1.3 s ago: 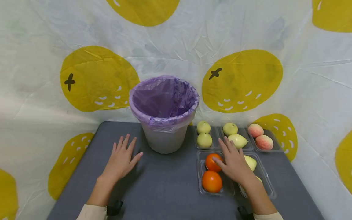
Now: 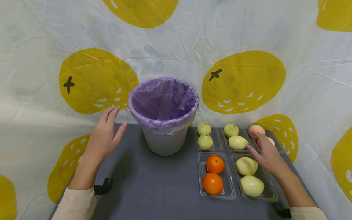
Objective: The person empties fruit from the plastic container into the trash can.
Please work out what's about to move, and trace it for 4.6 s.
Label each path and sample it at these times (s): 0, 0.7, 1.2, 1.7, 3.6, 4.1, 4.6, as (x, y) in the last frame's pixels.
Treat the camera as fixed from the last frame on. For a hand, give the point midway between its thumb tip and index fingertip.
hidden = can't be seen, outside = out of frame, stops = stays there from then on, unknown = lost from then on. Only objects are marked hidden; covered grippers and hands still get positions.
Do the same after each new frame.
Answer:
pink peach: (256, 130) (256, 130) (256, 130) (256, 130) (260, 134) (262, 131) (265, 127)
left hand: (126, 117) (133, 90) (132, 90) (135, 95) stops
right hand: (253, 139) (266, 127) (278, 121) (284, 128) (281, 144) (284, 141) (288, 137)

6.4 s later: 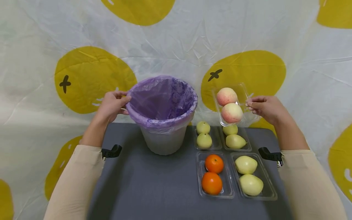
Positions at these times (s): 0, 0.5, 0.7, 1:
clear plastic container: (233, 105) (223, 90) (217, 86) hidden
pink peach: (227, 97) (214, 81) (209, 78) hidden
pink peach: (232, 113) (222, 98) (215, 94) hidden
right hand: (251, 102) (240, 86) (233, 82) unknown

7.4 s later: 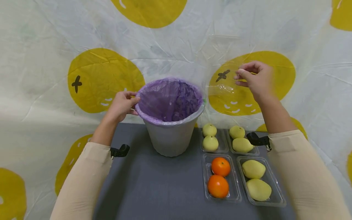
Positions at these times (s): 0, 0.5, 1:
clear plastic container: (221, 65) (246, 81) hidden
right hand: (242, 70) (268, 85) unknown

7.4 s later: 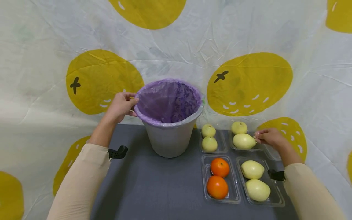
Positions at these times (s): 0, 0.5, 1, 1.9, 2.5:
clear plastic container: (244, 138) (242, 132) (238, 124) (231, 103) (221, 85)
round yellow-green pear: (239, 128) (236, 122) (231, 113) (225, 94) (214, 76)
pale yellow lemon: (244, 141) (243, 136) (239, 129) (234, 110) (222, 93)
right hand: (260, 136) (258, 129) (255, 119) (250, 98) (240, 82)

